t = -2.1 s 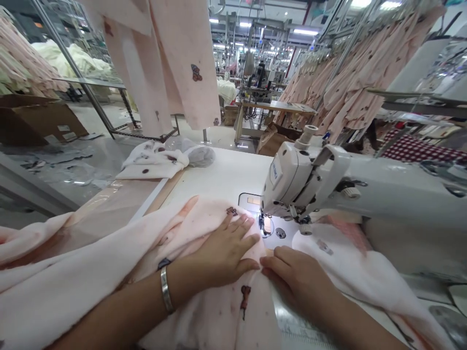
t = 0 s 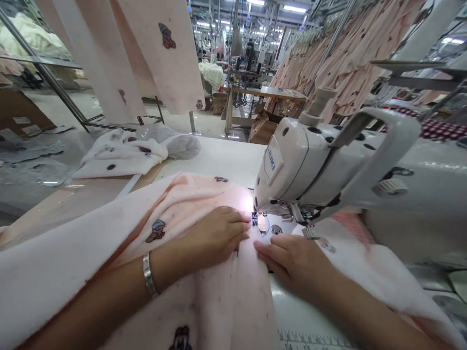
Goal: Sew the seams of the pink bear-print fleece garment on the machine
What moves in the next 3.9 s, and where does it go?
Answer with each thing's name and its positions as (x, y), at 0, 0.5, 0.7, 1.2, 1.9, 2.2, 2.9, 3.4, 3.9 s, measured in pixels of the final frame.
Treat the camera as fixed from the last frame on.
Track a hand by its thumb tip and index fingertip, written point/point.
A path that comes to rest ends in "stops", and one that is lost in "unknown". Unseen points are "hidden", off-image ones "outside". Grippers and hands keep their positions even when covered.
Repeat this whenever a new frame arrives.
pink bear-print fleece garment: (171, 233) (156, 244) (157, 242) (167, 218) (164, 230) (169, 208) (170, 217) (171, 213) (164, 201)
left hand: (248, 235)/(253, 233) (238, 228)/(245, 222) (242, 229)/(247, 217) (243, 195)/(249, 193) (251, 255)/(255, 250) (251, 237)/(252, 219) (252, 240)/(250, 246) (255, 238)/(251, 246) (243, 236)/(244, 226)
right hand: (263, 255)/(260, 254) (263, 254)/(268, 251) (266, 249)/(271, 257) (280, 242)/(272, 237) (273, 287)/(257, 277) (264, 246)/(255, 243) (269, 243)/(260, 243) (274, 237)/(271, 232) (276, 230)/(274, 227)

